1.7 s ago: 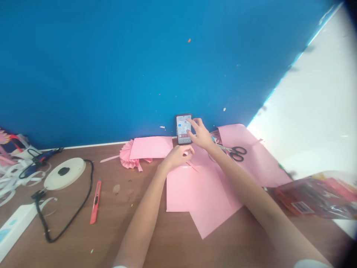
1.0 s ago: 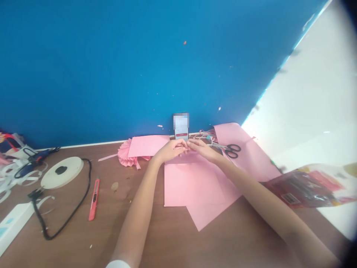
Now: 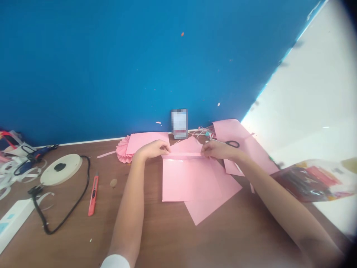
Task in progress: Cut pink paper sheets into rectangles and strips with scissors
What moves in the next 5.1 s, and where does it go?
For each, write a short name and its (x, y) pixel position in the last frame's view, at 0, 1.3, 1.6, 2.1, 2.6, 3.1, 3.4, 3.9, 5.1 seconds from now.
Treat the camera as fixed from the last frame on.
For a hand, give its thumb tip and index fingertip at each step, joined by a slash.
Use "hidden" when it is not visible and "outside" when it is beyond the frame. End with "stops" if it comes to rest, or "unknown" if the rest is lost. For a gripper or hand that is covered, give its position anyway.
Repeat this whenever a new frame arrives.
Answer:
left hand: (169, 154)/(170, 154) (165, 159)/(167, 158) (163, 161)/(166, 158) (163, 162)/(165, 157) (163, 164)/(165, 159) stops

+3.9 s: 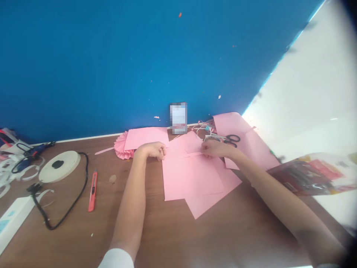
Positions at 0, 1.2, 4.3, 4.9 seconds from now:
pink paper rectangle: (189, 176) (192, 172) (184, 167) (197, 184)
pink paper strip: (185, 155) (186, 153) (176, 191) (201, 204)
left hand: (162, 160)/(164, 156) (162, 160)/(164, 156) (180, 154)/(181, 152) (178, 167)/(183, 160)

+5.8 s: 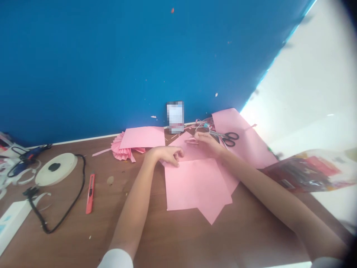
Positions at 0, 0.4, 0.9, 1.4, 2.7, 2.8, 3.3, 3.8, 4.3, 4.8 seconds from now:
pink paper rectangle: (196, 183) (195, 177) (191, 169) (191, 169) (183, 175) stops
pink paper strip: (200, 205) (199, 199) (195, 188) (195, 188) (187, 195) stops
pink paper strip: (192, 142) (184, 138) (182, 141) (179, 145) (171, 154) (171, 154) (169, 155) (168, 155) (167, 154) (160, 151)
left hand: (179, 167)/(182, 159) (179, 163)/(180, 159) (177, 144)/(180, 144) (186, 137)/(182, 142) (178, 151)/(176, 154) (178, 152)/(175, 154) (176, 153)/(173, 155) (177, 153)/(173, 154) (176, 153)/(172, 155) (170, 149)/(166, 152)
right hand: (194, 139)/(196, 141) (195, 134)/(198, 139) (192, 136)/(193, 141) (192, 142)/(192, 145) (195, 162)/(190, 161) (194, 166)/(185, 160) (195, 164)/(184, 161) (200, 168)/(185, 157) (201, 167)/(190, 169) (202, 163)/(200, 165)

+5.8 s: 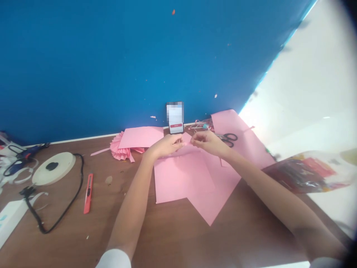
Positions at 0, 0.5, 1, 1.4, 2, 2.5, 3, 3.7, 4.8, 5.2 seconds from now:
pink paper strip: (176, 147) (178, 153) (178, 154) (178, 155) stops
left hand: (185, 144)/(181, 147) (173, 153)/(169, 156) (170, 157)/(170, 157) (170, 157)/(170, 157) (168, 158)/(168, 159) (170, 160)/(170, 162) stops
right hand: (193, 141)/(193, 145) (199, 146)/(200, 148) (200, 149)/(201, 151) stops

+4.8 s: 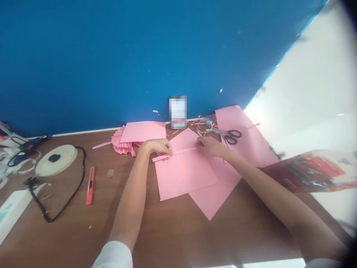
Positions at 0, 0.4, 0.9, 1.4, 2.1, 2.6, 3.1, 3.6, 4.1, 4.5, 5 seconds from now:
pink paper strip: (188, 191) (188, 191) (188, 191) (187, 192) (187, 187) (188, 185) (187, 185) (187, 185) (187, 185) (187, 185) (176, 181)
pink paper strip: (178, 152) (178, 152) (179, 152) (181, 153) (182, 150) (183, 148) (182, 148) (182, 149) (182, 149) (183, 149) (187, 148)
left hand: (171, 156)/(170, 157) (171, 157)/(170, 157) (171, 157)/(169, 156) (171, 157)/(170, 156) (174, 151)/(171, 152) (170, 151)/(165, 152) (168, 149)/(163, 150) (166, 150)/(162, 151) (166, 151)/(161, 150) (162, 151)/(160, 149) (174, 143)/(174, 141)
right hand: (200, 146)/(201, 149) (201, 146)/(201, 149) (201, 146)/(201, 149) (203, 146)/(203, 147) (196, 156)/(188, 154) (198, 157)/(195, 156) (199, 156)/(194, 156) (199, 156)/(194, 156) (193, 154)/(184, 148) (201, 155)/(197, 155) (188, 151)/(190, 147)

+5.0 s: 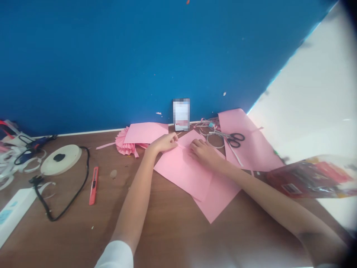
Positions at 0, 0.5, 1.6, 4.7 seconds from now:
pink paper rectangle: (185, 169) (186, 168) (184, 166) (183, 137)
left hand: (176, 145)/(177, 143) (185, 147)/(183, 149) (172, 143)/(174, 143) (202, 148)/(202, 144)
right hand: (191, 153)/(192, 150) (193, 151)/(190, 148) (196, 147)/(209, 152) (205, 136)/(197, 132)

